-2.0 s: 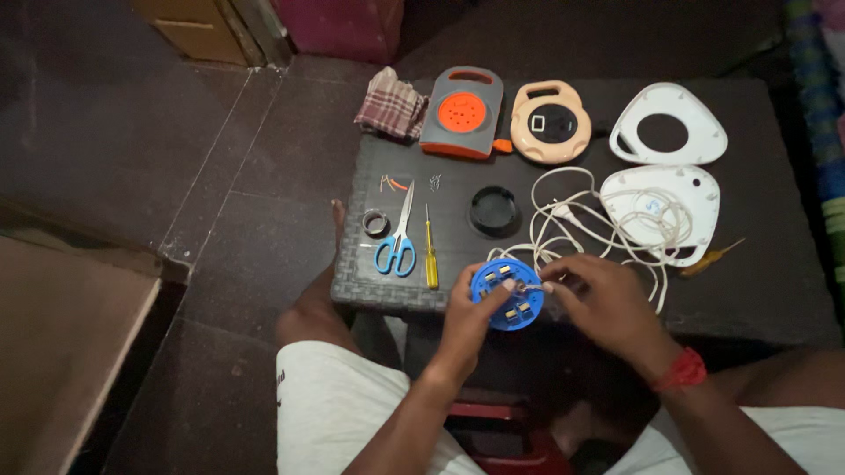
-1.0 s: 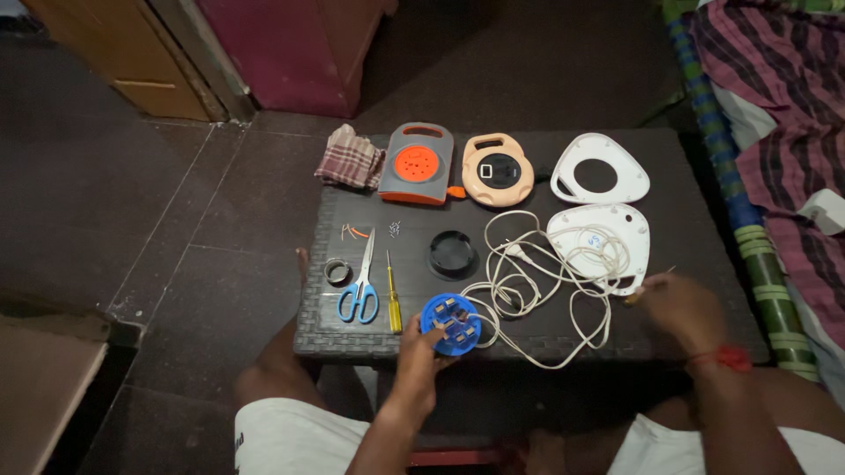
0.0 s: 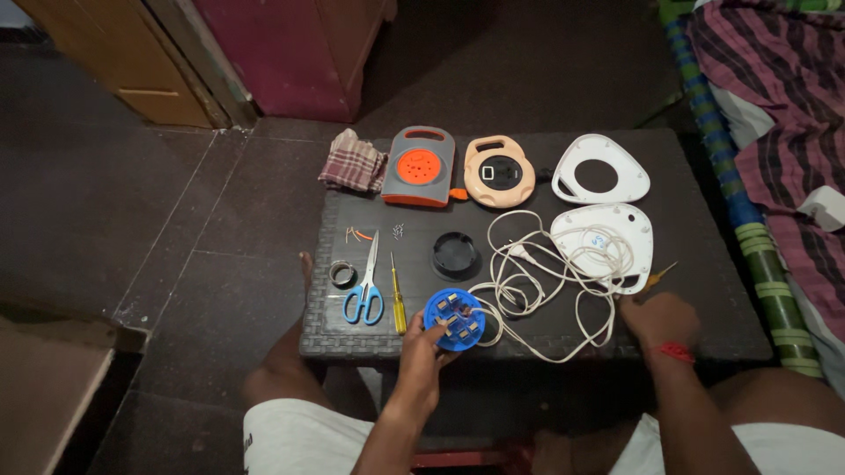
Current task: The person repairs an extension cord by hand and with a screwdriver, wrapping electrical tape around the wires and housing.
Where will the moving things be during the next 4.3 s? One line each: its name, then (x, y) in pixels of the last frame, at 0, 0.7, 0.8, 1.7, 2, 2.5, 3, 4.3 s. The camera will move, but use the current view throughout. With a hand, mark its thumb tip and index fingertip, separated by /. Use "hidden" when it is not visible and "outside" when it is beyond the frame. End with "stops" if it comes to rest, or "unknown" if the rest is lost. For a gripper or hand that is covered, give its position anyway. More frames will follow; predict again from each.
blue round socket plate: (454, 319) (448, 318) (446, 319) (448, 331) (447, 331) (479, 327) (585, 301) (454, 300)
short amber screwdriver: (655, 278) (664, 270) (661, 255) (445, 279) (424, 266) stops
left hand: (444, 323)/(447, 308) (439, 320)/(439, 306) (438, 324)/(437, 310) (440, 326)/(435, 319) (440, 327)/(436, 316) (464, 319)/(471, 302) (454, 330)/(459, 326) (448, 298)/(454, 296)
right hand: (626, 298)/(650, 311) (660, 264)/(642, 286) (651, 272)/(636, 282) (459, 303)/(459, 293) (466, 320)/(459, 305) (486, 328)/(488, 324) (592, 311)/(597, 306) (507, 299)/(503, 288)

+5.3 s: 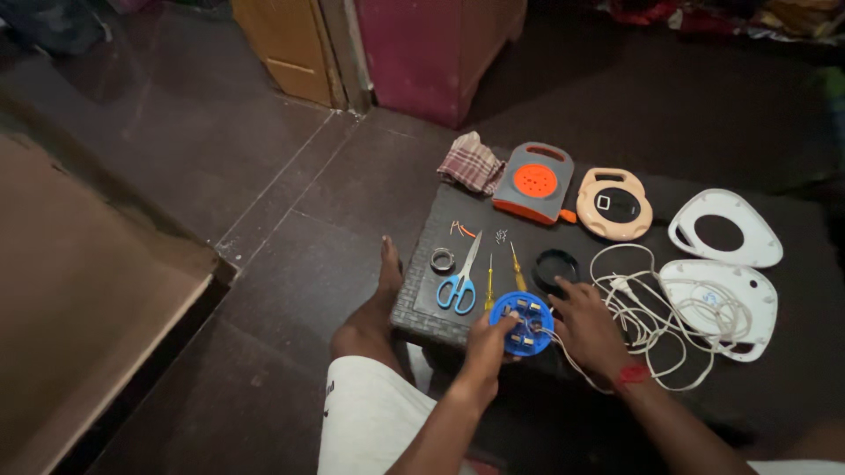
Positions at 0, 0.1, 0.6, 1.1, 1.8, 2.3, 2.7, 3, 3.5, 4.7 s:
blue round socket plate: (522, 323) (521, 328) (532, 334) (551, 345) (562, 327) (576, 332) (571, 336) (570, 339) (558, 327) (573, 326)
black round cover: (556, 270) (553, 273) (585, 289) (579, 337) (604, 353) (625, 364) (608, 360) (607, 351) (600, 345) (618, 339)
left hand: (515, 317)/(521, 312) (516, 319)/(522, 316) (522, 327)/(529, 323) (550, 327)/(561, 323) (556, 326)/(564, 327) (570, 332)/(575, 336) (570, 336)/(580, 331) (579, 343)/(583, 335) (564, 326)/(569, 332) (577, 359)/(546, 298)
right hand: (556, 326)/(553, 298) (556, 320)/(554, 294) (614, 290)/(611, 275) (623, 356)/(615, 324) (625, 347)/(615, 325) (631, 350)/(622, 329) (623, 345)/(606, 332) (616, 336)/(626, 306) (594, 374)/(606, 305) (613, 368)/(632, 296)

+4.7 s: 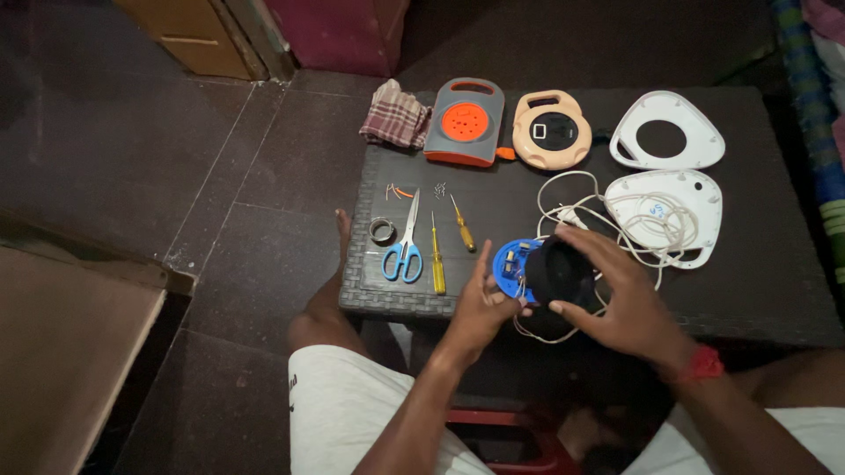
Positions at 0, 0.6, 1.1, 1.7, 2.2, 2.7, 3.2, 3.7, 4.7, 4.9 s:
blue round socket plate: (515, 269) (519, 286) (519, 296) (516, 298) (522, 287) (521, 289) (510, 286) (506, 269) stops
black round cover: (558, 274) (554, 283) (553, 289) (550, 288) (555, 281) (553, 282) (545, 284) (539, 291) (538, 293) (535, 297)
left hand: (521, 303)/(485, 245) (517, 296)/(513, 253) (522, 301)/(516, 250) (518, 296)/(522, 265) (524, 295)/(531, 272) (514, 289)/(527, 276) (503, 279)/(522, 273) (501, 279)/(519, 267) (504, 280)/(523, 269) (500, 281)/(520, 281)
right hand: (550, 310)/(558, 231) (553, 324)/(542, 250) (554, 330)/(539, 256) (551, 328)/(540, 252) (547, 308)/(555, 240) (546, 309)/(548, 243) (545, 334)/(537, 249) (545, 342)/(526, 256) (552, 338)/(523, 250) (550, 347)/(517, 258)

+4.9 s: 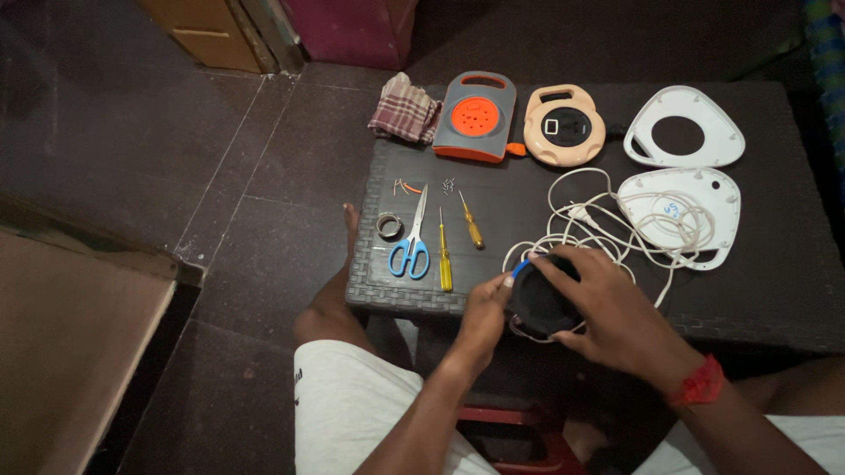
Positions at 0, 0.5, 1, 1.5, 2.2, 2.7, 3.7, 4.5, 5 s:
blue round socket plate: (520, 269) (535, 275) (538, 273) (533, 278) (536, 285) (530, 281) (576, 276) (609, 255) (594, 259)
black round cover: (545, 294) (560, 280) (558, 286) (554, 287) (556, 296) (550, 291) (611, 312) (608, 280) (592, 283)
left hand: (510, 277)/(531, 277) (534, 287)/(535, 262) (541, 289)/(532, 255) (536, 291)/(532, 250) (540, 295)/(537, 253) (537, 297)/(532, 254) (615, 317)/(597, 273) (604, 309)/(600, 248) (569, 298)/(594, 251)
right hand: (559, 345)/(529, 254) (571, 324)/(565, 236) (557, 335)/(557, 233) (558, 339)/(559, 237) (565, 337)/(561, 245) (562, 341)/(552, 246) (620, 313)/(606, 285) (618, 299)/(620, 248) (600, 293)/(601, 250)

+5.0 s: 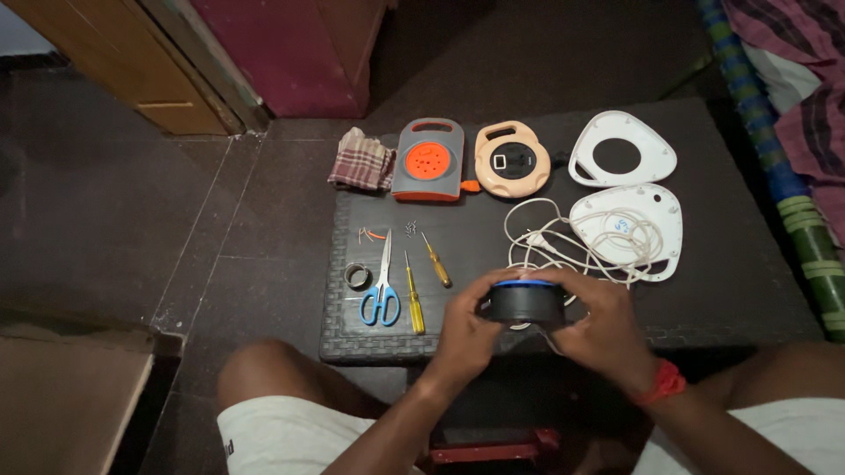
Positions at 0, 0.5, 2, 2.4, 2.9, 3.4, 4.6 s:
blue round socket plate: (524, 282) (523, 282) (379, 309) (360, 282) (341, 282) (324, 283) hidden
black round cover: (526, 305) (526, 303) (387, 273) (398, 284) (345, 281) (358, 275) (349, 276)
white power cord: (564, 247) (564, 247) (544, 260) (546, 260) (555, 252) (566, 249) (566, 249)
left hand: (509, 321)/(523, 275) (526, 317)/(520, 284) (360, 263)/(376, 260) (381, 270)/(381, 270) (332, 288)/(328, 279) (343, 286)/(332, 267) (331, 272)/(327, 260)
right hand: (534, 313)/(526, 273) (540, 319)/(529, 281) (513, 329)/(503, 306) (502, 330)/(478, 299) (474, 311)/(464, 284) (409, 247)/(406, 229) (407, 227)/(407, 226)

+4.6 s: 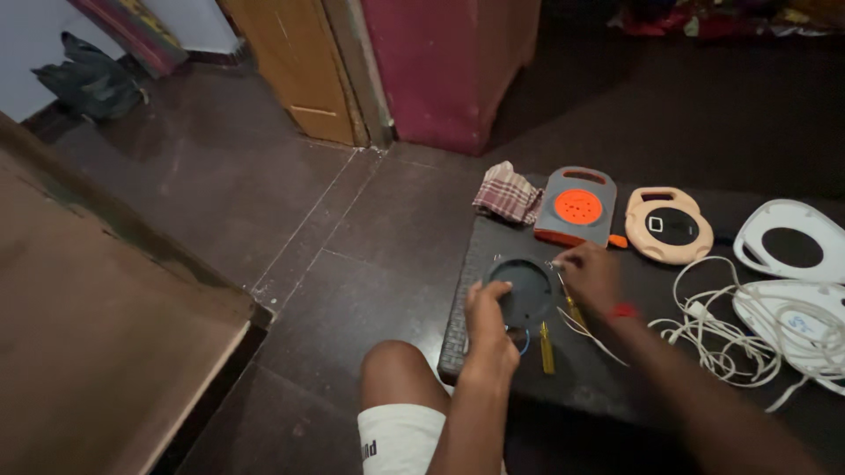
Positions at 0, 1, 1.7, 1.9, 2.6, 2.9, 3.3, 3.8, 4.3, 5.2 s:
blue round socket plate: hidden (658, 342) (660, 343) (620, 346) (559, 334) (530, 329) (511, 318) hidden hidden hidden
black round cover: (519, 293) (712, 369) (711, 369) (668, 365) (598, 358) (570, 341) (550, 329) (583, 331) (639, 351) (669, 373)
long yellow screwdriver: (545, 344) (545, 344) (545, 344) (545, 344) (545, 344) (545, 344) (606, 327) (703, 298) outside outside
small metal screw: hidden (726, 397) (714, 392) hidden hidden hidden hidden hidden hidden (675, 403)
left hand: (507, 284)/(494, 271) (682, 348)/(679, 332) (683, 344)/(679, 332) (644, 341)/(641, 335) (583, 341)/(578, 330) (555, 328)/(549, 317) (533, 314)/(527, 305) (573, 320)/(567, 306) (635, 348)/(631, 332) (666, 368)/(661, 350)
right hand: (561, 261)/(559, 260) (737, 405)/(732, 393) (735, 401)/(722, 388) (753, 389)/(740, 375) (680, 370)/(671, 352) (591, 313)/(608, 293) (569, 318)/(566, 316) (678, 306)/(676, 308) outside (798, 425)/(783, 387)

